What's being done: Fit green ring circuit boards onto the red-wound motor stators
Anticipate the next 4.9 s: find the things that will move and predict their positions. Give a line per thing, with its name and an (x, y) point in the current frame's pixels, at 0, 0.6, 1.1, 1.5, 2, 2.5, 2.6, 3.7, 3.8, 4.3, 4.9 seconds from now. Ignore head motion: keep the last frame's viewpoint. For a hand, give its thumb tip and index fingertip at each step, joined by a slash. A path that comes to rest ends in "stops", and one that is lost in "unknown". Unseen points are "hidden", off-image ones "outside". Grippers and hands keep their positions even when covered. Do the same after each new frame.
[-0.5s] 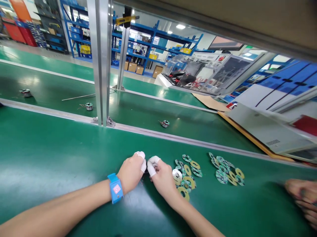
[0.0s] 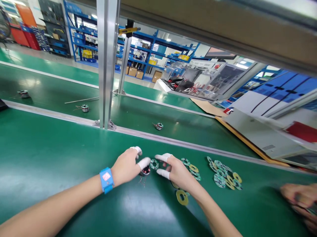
green ring circuit board: (154, 164) (151, 166) (147, 168) (147, 168) (148, 168) (147, 168) (147, 169) (148, 170) stops
left hand: (148, 162)/(142, 159) (147, 181)/(140, 169) (147, 180)/(140, 169) (147, 180)/(141, 169) (146, 180)/(140, 170) (147, 181)/(140, 170) (146, 180)/(140, 170) (148, 179)/(142, 171) (148, 179)/(142, 171) (145, 177)/(141, 171) (144, 177)/(142, 173)
right hand: (158, 169)/(154, 158) (153, 170)/(149, 163) (149, 173)/(144, 164) (150, 173)/(146, 163) (150, 174)/(145, 164) (148, 173)/(144, 169) (149, 173)/(143, 167) (151, 179)/(146, 162) (150, 178)/(145, 164) (149, 175)/(144, 165) (151, 175)/(145, 167)

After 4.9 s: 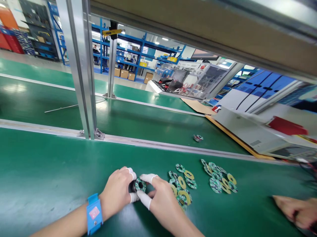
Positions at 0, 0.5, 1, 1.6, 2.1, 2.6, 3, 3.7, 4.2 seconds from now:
red-wound motor stator: (138, 186) (139, 182) (148, 201) (135, 203) (130, 198) (105, 205) (118, 209) (101, 214) (96, 215)
green ring circuit board: (140, 186) (140, 182) (146, 193) (137, 194) (134, 191) (118, 198) (123, 204) (102, 213) (99, 212)
left hand: (135, 192)/(133, 188) (136, 195)/(137, 183) (133, 194)/(138, 194) (136, 195)/(139, 190) (135, 195)/(141, 194) (139, 197)/(140, 176) (145, 200)/(139, 191) stops
right hand: (142, 191)/(136, 181) (141, 192)/(135, 180) (143, 193)/(138, 178) (142, 194)/(138, 179) (149, 186)/(143, 175) (148, 183)/(147, 182) (145, 183)/(144, 187) (144, 183)/(147, 192) (143, 183)/(146, 191)

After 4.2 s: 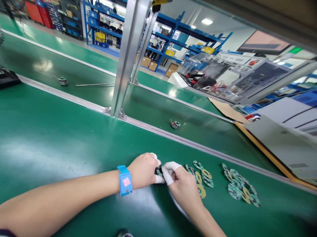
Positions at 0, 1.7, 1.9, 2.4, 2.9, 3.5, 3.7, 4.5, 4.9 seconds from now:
red-wound motor stator: (159, 172) (148, 111) stops
green ring circuit board: (159, 171) (148, 108) stops
red-wound motor stator: hidden hidden (159, 187) (155, 186) (155, 179) (169, 195) (160, 179) (163, 184) (154, 177)
green ring circuit board: hidden hidden hidden hidden hidden (178, 187) (176, 182) (176, 190) (172, 178)
left hand: (163, 181)/(155, 172) (147, 150)/(156, 142) (146, 186)/(166, 169) (154, 199)/(170, 184) (151, 187)/(167, 176) (175, 194)/(178, 191) (170, 181)/(168, 187) (171, 185)/(165, 186) (158, 196)/(150, 175)

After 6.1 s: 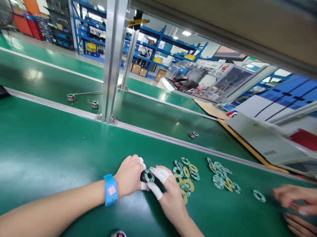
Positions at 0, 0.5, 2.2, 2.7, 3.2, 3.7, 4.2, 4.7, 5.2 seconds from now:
red-wound motor stator: (146, 176) (147, 178) (158, 185) (132, 113) (78, 101) stops
green ring circuit board: (149, 175) (152, 179) (160, 183) (131, 111) (78, 99) stops
red-wound motor stator: (118, 234) (118, 234) hidden (150, 177) (147, 176) (146, 175) (148, 178) (148, 176) (147, 174)
left hand: (152, 188)/(142, 175) (151, 186)/(141, 175) (143, 178)/(148, 155) (138, 112)/(136, 112) (147, 191)/(154, 160) (145, 185)/(156, 158) (147, 185)/(157, 169) (145, 179)/(153, 179) (143, 180)/(156, 173)

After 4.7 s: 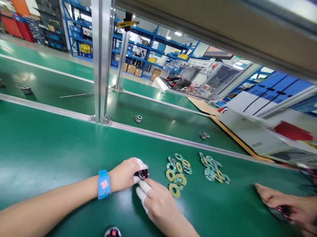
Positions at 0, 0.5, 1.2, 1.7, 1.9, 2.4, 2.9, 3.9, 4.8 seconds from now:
red-wound motor stator: (143, 174) (142, 172) (142, 172) (142, 171) (143, 172) (142, 172) (142, 172) (149, 175) (148, 175)
green ring circuit board: hidden (170, 169) (152, 173) (158, 171) (159, 168) (146, 171) (146, 171) (150, 174) (149, 173)
left hand: (140, 177)/(147, 176) (137, 178)/(149, 170) (147, 169)/(145, 176) (153, 178)/(142, 169) (146, 186)/(138, 170) (147, 183)/(138, 172) (145, 182)/(138, 172) (143, 181)/(143, 184) (145, 181)/(141, 184)
right hand: (142, 194)/(138, 197) (173, 174)/(167, 170) (158, 175)/(157, 163) (154, 180)/(154, 167) (154, 173)/(155, 164) (146, 177)/(144, 166) (145, 175)/(143, 164) (149, 180)/(144, 167) (149, 180)/(145, 168)

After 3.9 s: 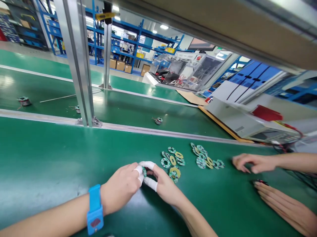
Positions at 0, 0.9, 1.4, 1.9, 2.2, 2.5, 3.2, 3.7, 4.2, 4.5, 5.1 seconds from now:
left hand: (138, 180)/(138, 183) (139, 180)/(136, 184) (137, 178)/(141, 179) (143, 180)/(135, 171) (144, 180)/(134, 172) (143, 179)/(134, 173) (138, 180)/(137, 183) (135, 179)/(141, 180) (148, 186)/(146, 174) (148, 186)/(143, 177) (149, 188)/(146, 168)
right hand: (143, 179)/(138, 165) (144, 179)/(138, 166) (144, 178)/(138, 166) (142, 179)/(139, 165) (141, 177)/(138, 166) (140, 178)/(138, 167) (143, 180)/(139, 166) (150, 169)/(147, 160) (145, 169)/(145, 173) (147, 169)/(146, 175) (149, 169)/(149, 173)

